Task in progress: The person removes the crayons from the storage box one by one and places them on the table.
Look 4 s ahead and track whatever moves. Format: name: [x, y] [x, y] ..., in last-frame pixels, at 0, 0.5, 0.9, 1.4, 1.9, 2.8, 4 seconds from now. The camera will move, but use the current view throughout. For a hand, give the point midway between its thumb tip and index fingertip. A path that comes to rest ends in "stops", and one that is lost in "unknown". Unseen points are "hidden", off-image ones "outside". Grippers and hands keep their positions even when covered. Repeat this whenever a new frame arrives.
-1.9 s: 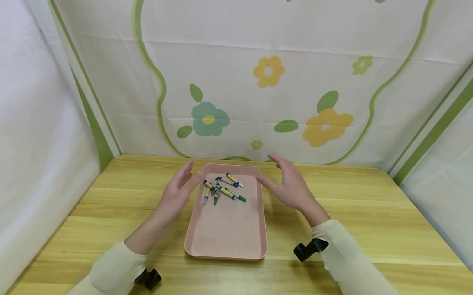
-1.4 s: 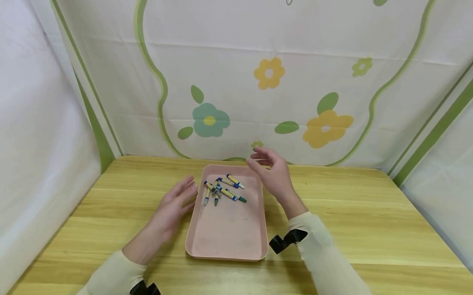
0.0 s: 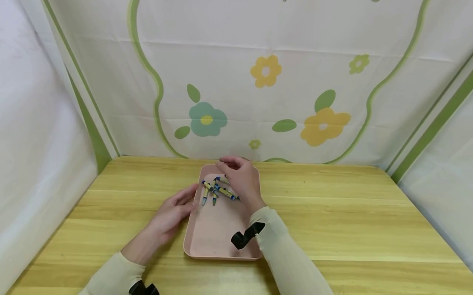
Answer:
dark green crayon with yellow wrapper: [220, 188] [220, 188] [220, 188] [216, 185] [213, 181] [210, 175] [211, 171]
right hand: [217, 162] [213, 171] [209, 179] [210, 182] [211, 185] [213, 177] [215, 172]

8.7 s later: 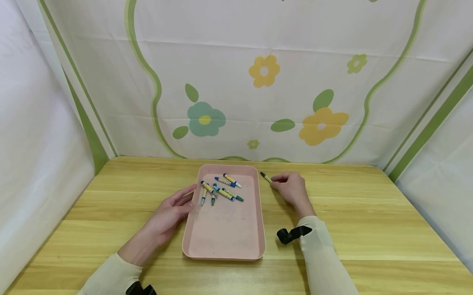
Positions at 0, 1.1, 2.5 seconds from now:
right hand: [271, 182] [272, 174] [263, 163]

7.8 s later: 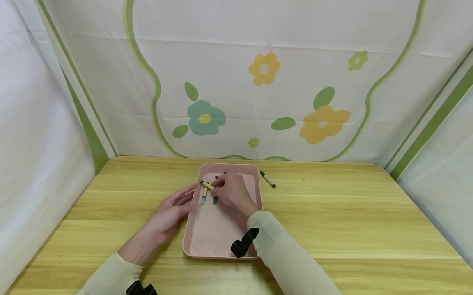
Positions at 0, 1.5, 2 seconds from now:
blue-ended crayon with yellow wrapper: [209, 186] [210, 176] [210, 173]
right hand: [209, 191] [212, 180] [211, 176]

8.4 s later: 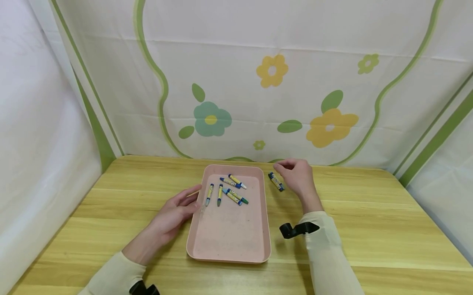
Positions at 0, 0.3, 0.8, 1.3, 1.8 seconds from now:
right hand: [276, 166] [275, 164] [268, 163] [259, 160] [246, 159]

